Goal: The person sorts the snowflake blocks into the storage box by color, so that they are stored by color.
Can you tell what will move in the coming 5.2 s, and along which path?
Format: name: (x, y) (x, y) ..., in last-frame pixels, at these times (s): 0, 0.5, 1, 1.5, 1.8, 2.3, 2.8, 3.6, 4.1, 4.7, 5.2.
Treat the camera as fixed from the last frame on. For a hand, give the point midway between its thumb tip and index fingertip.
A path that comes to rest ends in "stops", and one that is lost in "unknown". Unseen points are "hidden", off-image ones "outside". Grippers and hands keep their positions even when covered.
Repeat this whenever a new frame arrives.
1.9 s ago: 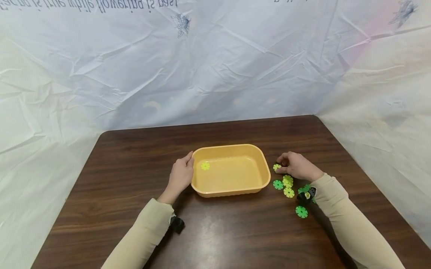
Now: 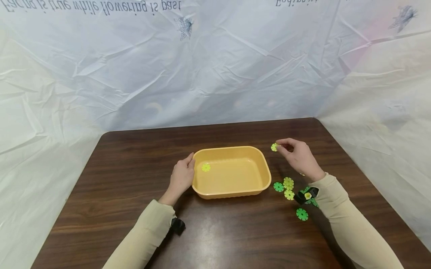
yellow snowflake block: (275, 147) (255, 142) (231, 159) (220, 166) (217, 167) stops
right hand: (279, 146) (259, 144) (231, 162) (220, 168) (216, 170) (216, 171) (216, 172) (216, 173) (219, 165) (276, 145) (303, 167)

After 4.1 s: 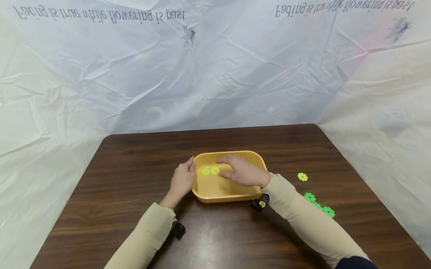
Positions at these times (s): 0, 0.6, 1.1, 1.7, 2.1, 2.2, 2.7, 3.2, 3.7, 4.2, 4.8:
yellow snowflake block: (302, 177) (302, 177) (302, 177) (302, 177) (303, 176) (302, 175) (302, 173) (299, 175) (293, 163) (282, 151) (260, 150)
right hand: (219, 168) (275, 149) (302, 172) (305, 178) (304, 178) (304, 178) (303, 175) (300, 174) (299, 162) (286, 150) (263, 151)

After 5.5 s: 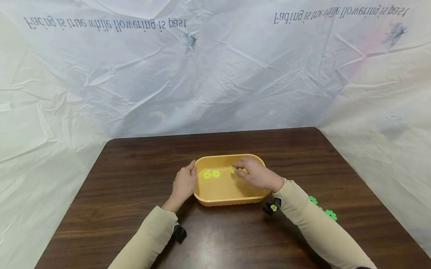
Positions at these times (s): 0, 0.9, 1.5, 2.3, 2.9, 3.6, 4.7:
yellow snowflake block: (234, 169) (225, 173) stops
right hand: (234, 169) (227, 178) (226, 179) (225, 178) (231, 172) (290, 153) (291, 191)

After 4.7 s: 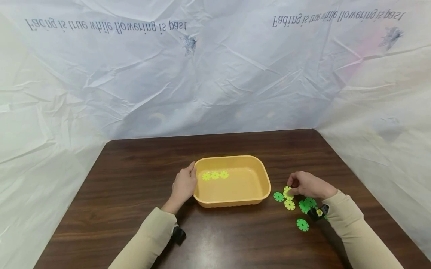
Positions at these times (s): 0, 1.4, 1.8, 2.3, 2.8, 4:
yellow snowflake block: (288, 191) (285, 175) (272, 163) (247, 164) (237, 173) (232, 173)
right hand: (290, 193) (287, 174) (277, 163) (250, 166) (238, 175) (233, 182)

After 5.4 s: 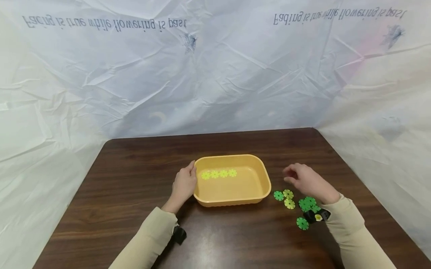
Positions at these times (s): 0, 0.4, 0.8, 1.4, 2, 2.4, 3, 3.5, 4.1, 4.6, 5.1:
yellow snowflake block: (288, 194) (288, 194) (288, 194) (288, 196) (289, 197) (289, 192) (285, 174) (276, 162) (254, 165) (244, 175) (243, 176)
right hand: (286, 179) (290, 196) (290, 202) (292, 202) (293, 202) (292, 197) (287, 177) (278, 167) (257, 171) (246, 181) (245, 184)

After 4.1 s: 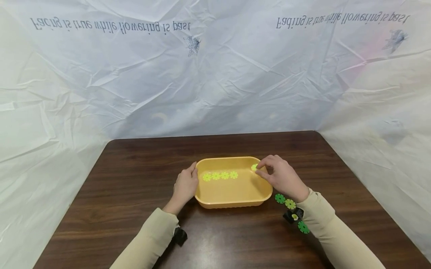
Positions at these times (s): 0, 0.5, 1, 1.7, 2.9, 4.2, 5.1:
yellow snowflake block: (256, 167) (245, 177) (244, 178) (242, 174) stops
right hand: (258, 173) (247, 183) (246, 186) (246, 189) (241, 185) (294, 205) (293, 207)

